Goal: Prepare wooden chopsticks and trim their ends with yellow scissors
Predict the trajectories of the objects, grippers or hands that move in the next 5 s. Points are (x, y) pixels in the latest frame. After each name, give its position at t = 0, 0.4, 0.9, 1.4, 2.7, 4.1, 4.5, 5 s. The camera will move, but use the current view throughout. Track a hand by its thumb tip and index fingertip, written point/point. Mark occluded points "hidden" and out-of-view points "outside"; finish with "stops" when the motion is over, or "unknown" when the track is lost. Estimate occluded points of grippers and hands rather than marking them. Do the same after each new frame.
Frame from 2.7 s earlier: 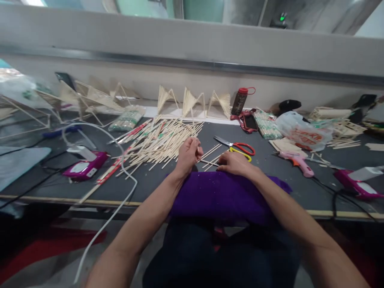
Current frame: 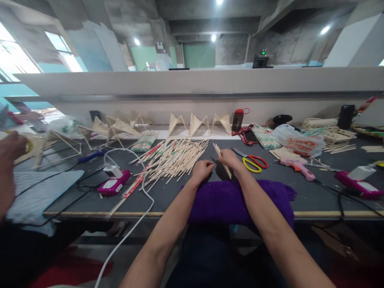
small bunch of wooden chopsticks: (221, 159) (232, 143) (230, 150) (227, 155) (224, 156) (225, 157) (226, 157) (210, 153)
left hand: (213, 166)/(214, 166) (227, 157)/(228, 146) (228, 162)/(230, 164) (231, 158)/(231, 161) (229, 167)/(231, 166) (230, 166)/(232, 167) (231, 167)/(232, 167) (214, 154)/(215, 152)
right hand: (220, 159)/(219, 158) (227, 147)/(226, 149) (226, 154)/(225, 154) (229, 152)/(227, 154) (224, 159)/(224, 161) (226, 159)/(227, 161) (226, 160)/(227, 161) (225, 152)/(223, 163)

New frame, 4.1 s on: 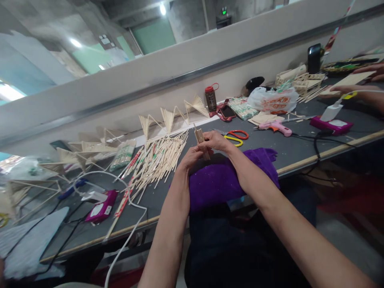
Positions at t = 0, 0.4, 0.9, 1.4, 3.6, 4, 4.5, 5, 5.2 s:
small bunch of wooden chopsticks: (202, 143) (203, 142) (189, 144) (191, 141) (192, 154) (191, 155) (198, 153) stops
left hand: (208, 151)/(211, 150) (209, 152)/(211, 151) (192, 144)/(192, 142) (192, 143)/(193, 141) (199, 150)/(201, 151) (201, 150)/(202, 151) (200, 142)/(199, 133) (201, 147)/(204, 147) (199, 148)/(202, 149)
right hand: (201, 145)/(203, 147) (201, 146)/(204, 147) (200, 138)/(202, 150) (194, 156)/(198, 160) (205, 142)/(204, 143) (207, 143)/(205, 145) (212, 135)/(209, 136) (204, 144)/(201, 145) (203, 145)/(200, 146)

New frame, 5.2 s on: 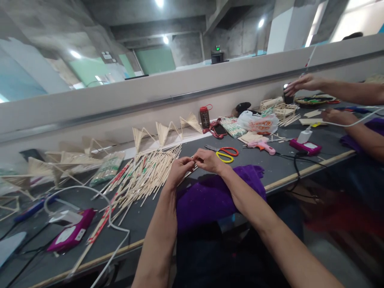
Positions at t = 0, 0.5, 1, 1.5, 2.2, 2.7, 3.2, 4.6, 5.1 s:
scissors with red and yellow handles: (223, 153) (219, 153) (216, 153) (200, 155) (202, 165) stops
single wooden chopstick: (193, 162) (188, 156) (174, 156) (170, 154) (181, 156) (183, 157) (182, 155) (186, 155) (186, 155)
left hand: (194, 164)/(196, 165) (189, 159)/(190, 160) (177, 156)/(179, 156) (174, 155)/(175, 156) (181, 160)/(185, 161) (183, 160)/(186, 160) (183, 161)/(184, 161) (187, 159)/(188, 162) (187, 158)/(189, 164)
right hand: (197, 161)/(194, 162) (223, 155)/(223, 153) (221, 155)/(223, 145) (202, 165)/(199, 144) (204, 173)/(196, 158) (205, 168)/(197, 162) stops

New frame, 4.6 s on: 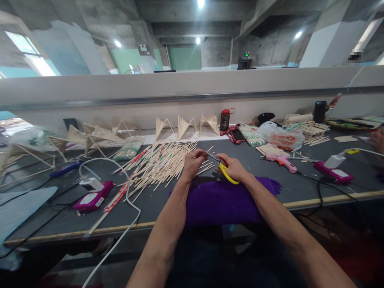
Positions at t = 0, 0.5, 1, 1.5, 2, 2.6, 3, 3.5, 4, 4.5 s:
scissors with red and yellow handles: (222, 166) (222, 167) (221, 165) (229, 160) (222, 166) stops
right hand: (218, 170)/(216, 158) (220, 168)/(215, 159) (222, 168)/(216, 159) (228, 162)/(224, 153) (218, 170)/(215, 159) (219, 171)/(216, 159) (222, 168)/(217, 158) (217, 172)/(215, 158) (223, 169)/(217, 160) (217, 170)/(217, 158)

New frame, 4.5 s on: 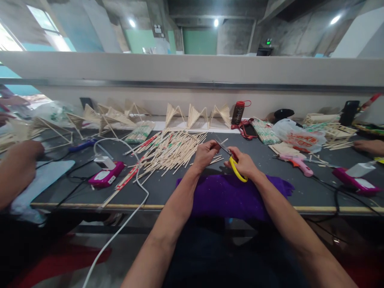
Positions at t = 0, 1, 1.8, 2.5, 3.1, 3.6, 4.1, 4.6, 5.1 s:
left hand: (219, 148)/(221, 149) (219, 149)/(219, 151) (224, 149)/(224, 152) (221, 149)/(221, 151) (223, 150)/(220, 156) (223, 149)/(220, 155) (222, 150)/(222, 154) (222, 150)/(220, 158) (222, 150)/(222, 151)

